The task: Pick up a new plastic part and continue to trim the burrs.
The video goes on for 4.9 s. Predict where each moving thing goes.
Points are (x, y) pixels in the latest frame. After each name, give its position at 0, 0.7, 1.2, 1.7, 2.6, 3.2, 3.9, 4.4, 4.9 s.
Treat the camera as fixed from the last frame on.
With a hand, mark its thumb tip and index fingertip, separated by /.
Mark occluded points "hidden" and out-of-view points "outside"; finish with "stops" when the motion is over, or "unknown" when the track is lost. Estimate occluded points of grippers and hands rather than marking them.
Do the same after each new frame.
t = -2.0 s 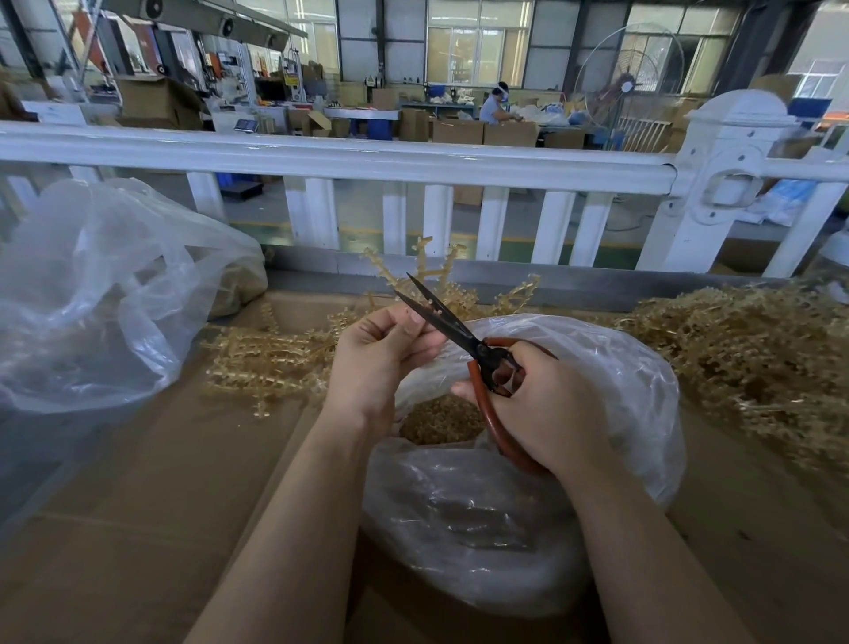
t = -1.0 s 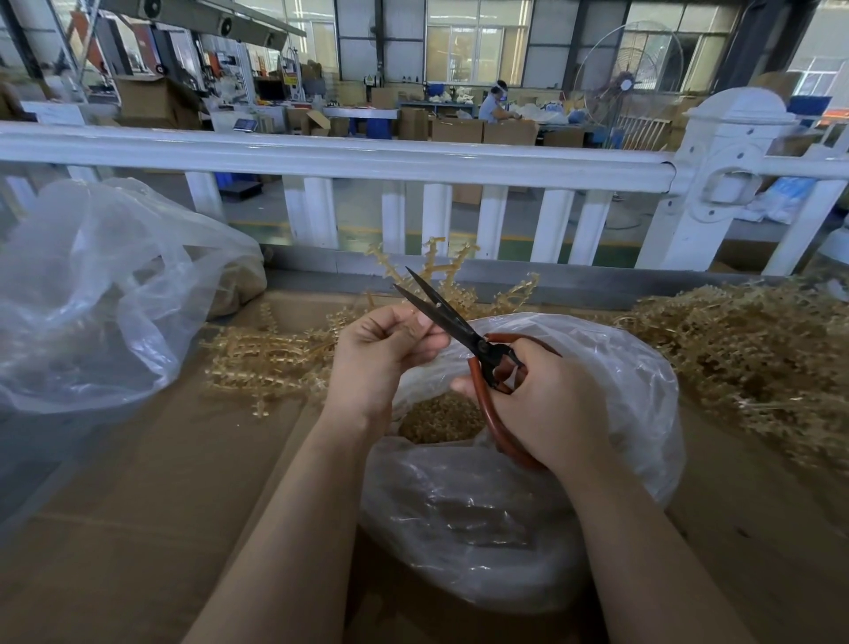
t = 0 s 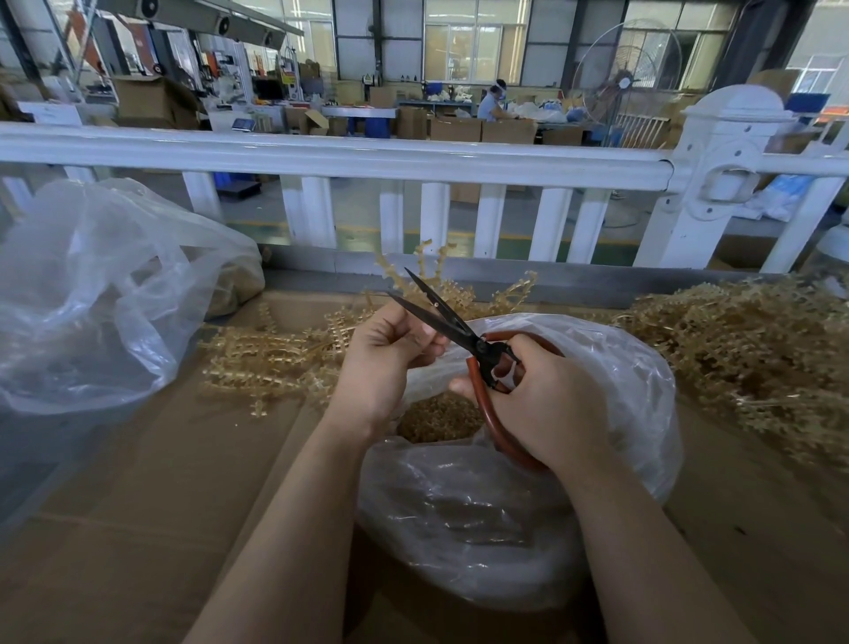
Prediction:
red-handled scissors: (480, 349) (479, 347) (479, 351) (503, 324) (492, 325) (479, 346) (478, 347) (481, 346) (492, 330)
golden plastic branch sprig: (422, 288) (421, 286) (422, 289) (459, 304) (453, 314) (449, 297) (442, 299) (445, 295) (455, 301)
left hand: (425, 333)/(442, 328) (429, 325)/(438, 319) (426, 323)/(432, 326) (464, 340)/(471, 337) (457, 334)/(456, 346) (428, 319)/(436, 329) (426, 316)/(432, 329) (426, 315)/(431, 328) (433, 322)/(437, 328)
right hand: (454, 377)/(483, 361) (450, 378)/(473, 359) (451, 379)/(476, 367) (473, 350)/(476, 369) (471, 357)/(476, 360) (443, 380)/(480, 354) (449, 379)/(484, 367) (452, 371)/(488, 366) (461, 352)/(475, 346)

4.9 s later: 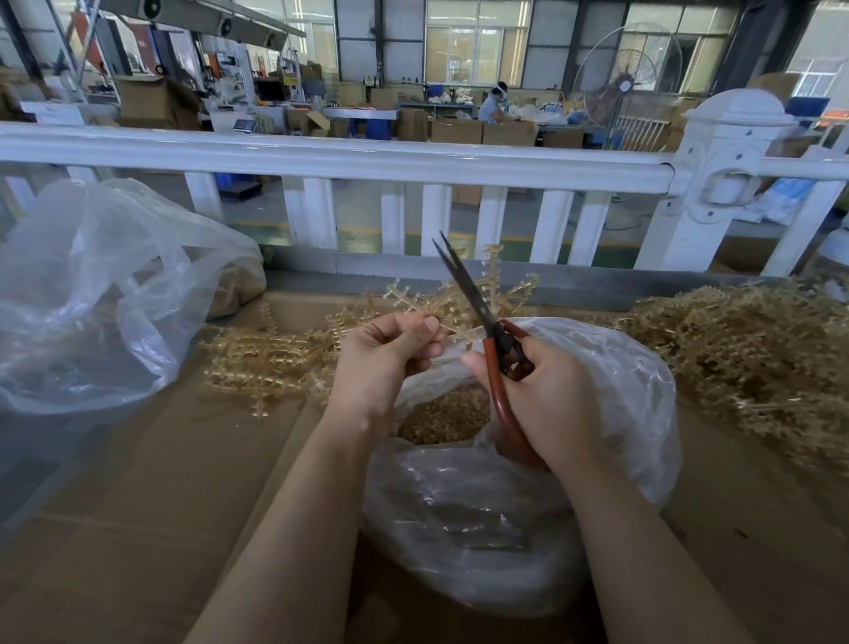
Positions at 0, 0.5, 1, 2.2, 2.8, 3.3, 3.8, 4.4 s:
red-handled scissors: (495, 332) (514, 321) (514, 319) (483, 350) stops
golden plastic branch sprig: (458, 303) (459, 298) (458, 299) (461, 307) (462, 307) (467, 312) (465, 313) (469, 319)
left hand: (436, 324)/(440, 330) (451, 340)/(453, 342) (439, 327)/(441, 330) (430, 330)/(439, 334) (431, 327)/(438, 336) (435, 335)/(441, 343) (420, 316)/(428, 322) (428, 330)/(435, 333)
right hand: (464, 354)/(478, 348) (482, 337)/(484, 362) (484, 334)/(493, 360) (456, 377)/(491, 368) (457, 378)/(497, 377) (456, 380)/(496, 379) (458, 380)/(494, 372) (458, 381)/(491, 369)

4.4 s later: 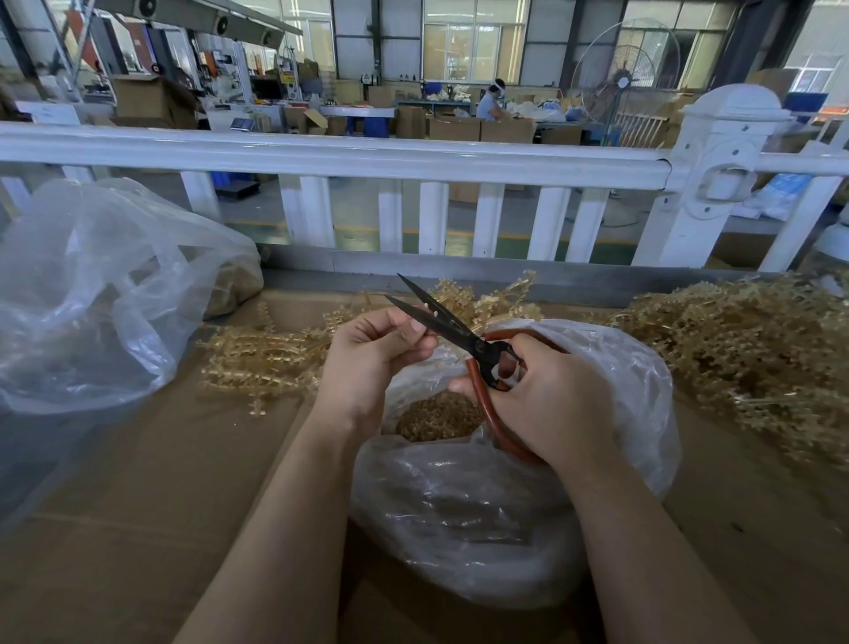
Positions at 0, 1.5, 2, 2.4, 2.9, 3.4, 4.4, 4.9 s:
red-handled scissors: (480, 349) (487, 338) (506, 323) (503, 328) (523, 316) (501, 323) (480, 346) (478, 346)
golden plastic branch sprig: (464, 316) (462, 318) (464, 319) (454, 320) (379, 255) (368, 281) (381, 292) (382, 294)
left hand: (423, 327)/(430, 330) (427, 325)/(435, 323) (438, 335)/(447, 346) (443, 343)/(451, 366) (384, 296)/(396, 294) (401, 300)/(410, 302) (430, 317)/(435, 309) (426, 316)/(434, 306)
right hand: (453, 378)/(486, 366) (453, 361)/(476, 364) (477, 356)/(483, 346) (477, 364)/(481, 352) (485, 335)/(491, 334) (467, 347)/(483, 358) (448, 376)/(477, 362) (448, 377)/(479, 369)

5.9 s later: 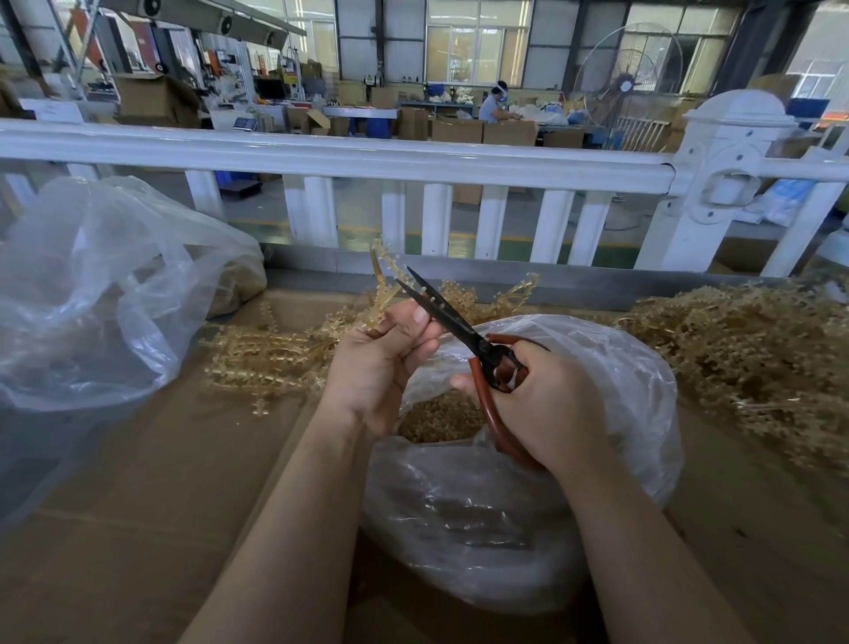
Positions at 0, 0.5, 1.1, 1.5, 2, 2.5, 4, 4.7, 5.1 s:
red-handled scissors: (482, 348) (485, 347) (487, 344) (486, 345) (491, 340) (504, 322) (503, 322) (482, 351) (481, 350)
golden plastic branch sprig: (386, 293) (393, 295) (395, 295) (393, 297) (390, 297) (427, 309) (436, 372) (420, 365) (422, 365)
left hand: (425, 317)/(432, 307) (433, 322)/(440, 313) (446, 329)/(448, 322) (444, 330)/(450, 325) (438, 323)/(439, 311) (472, 346)/(471, 337) (445, 328)/(450, 333) (428, 325)/(434, 337) (432, 324)/(436, 335)
right hand: (455, 376)/(482, 368) (459, 376)/(491, 372) (458, 369)/(488, 364) (461, 371)/(496, 374) (459, 365)/(489, 367) (474, 350)/(472, 360) (477, 356)/(477, 364) (452, 376)/(478, 363) (452, 378)/(480, 368)

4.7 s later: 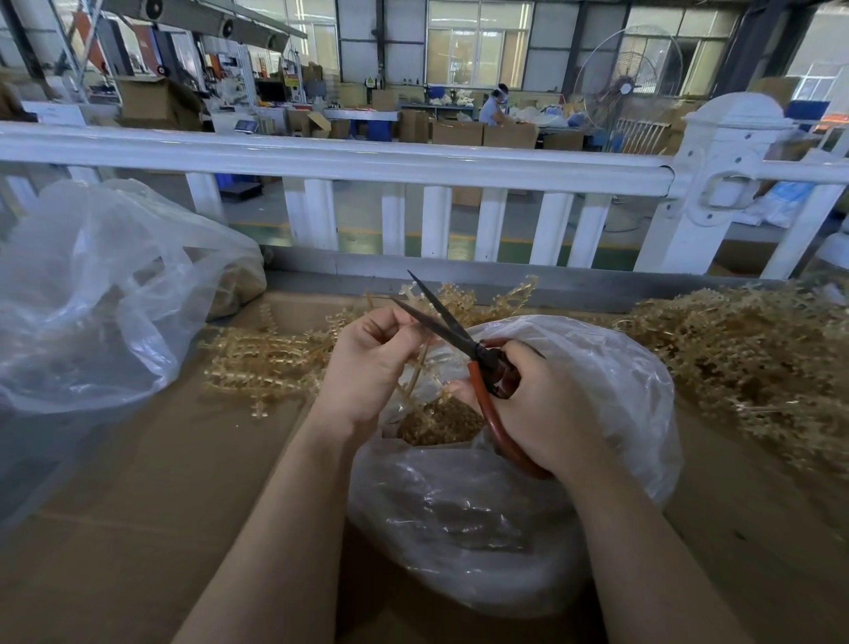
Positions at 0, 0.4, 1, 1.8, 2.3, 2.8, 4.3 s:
golden plastic branch sprig: (419, 369) (420, 368) (421, 369) (429, 373) (432, 374) (435, 375) (440, 373)
left hand: (427, 328)/(433, 341) (430, 328)/(435, 339) (433, 326)/(436, 335) (423, 322)/(432, 324) (425, 328)/(437, 334) (429, 331)/(438, 336) (423, 321)/(445, 313)
right hand: (450, 380)/(477, 367) (450, 382)/(479, 372) (460, 373)/(484, 375) (474, 372)/(488, 379) (475, 371)/(492, 380) (477, 370)/(488, 380) (473, 370)/(479, 367)

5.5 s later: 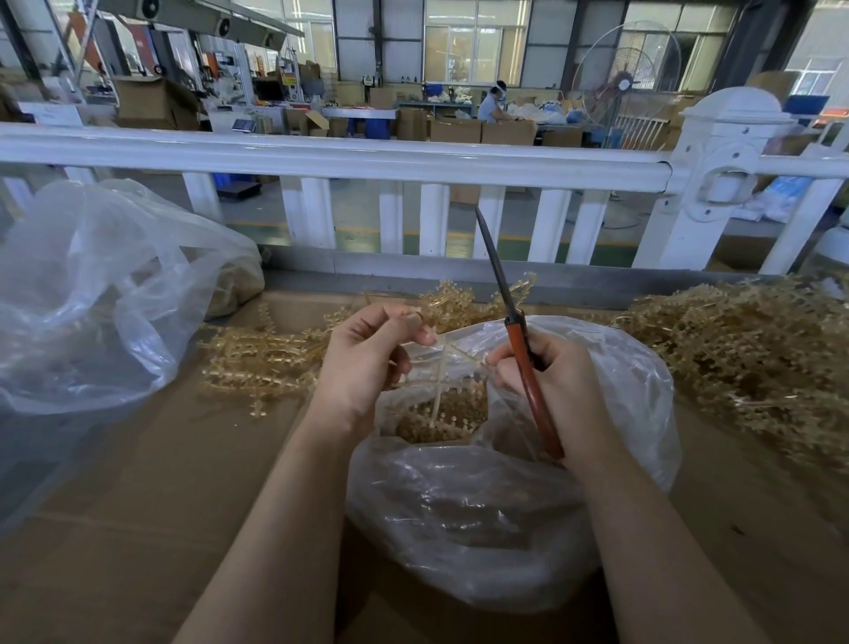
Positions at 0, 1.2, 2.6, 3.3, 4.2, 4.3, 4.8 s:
red-handled scissors: (515, 323) (552, 300) (535, 309) (478, 337) (474, 351) stops
golden plastic branch sprig: (442, 374) (470, 317) (460, 323) (390, 288) (400, 286) stops
left hand: (415, 321)/(423, 323) (471, 354)/(471, 347) (468, 369)/(476, 357) (417, 321)/(420, 312) (430, 323)/(426, 312) (429, 320)/(426, 312) (423, 320)/(427, 317)
right hand: (489, 356)/(487, 363) (510, 321)/(488, 341) (498, 333)/(491, 348) (445, 373)/(472, 363) (442, 381)/(466, 355) stops

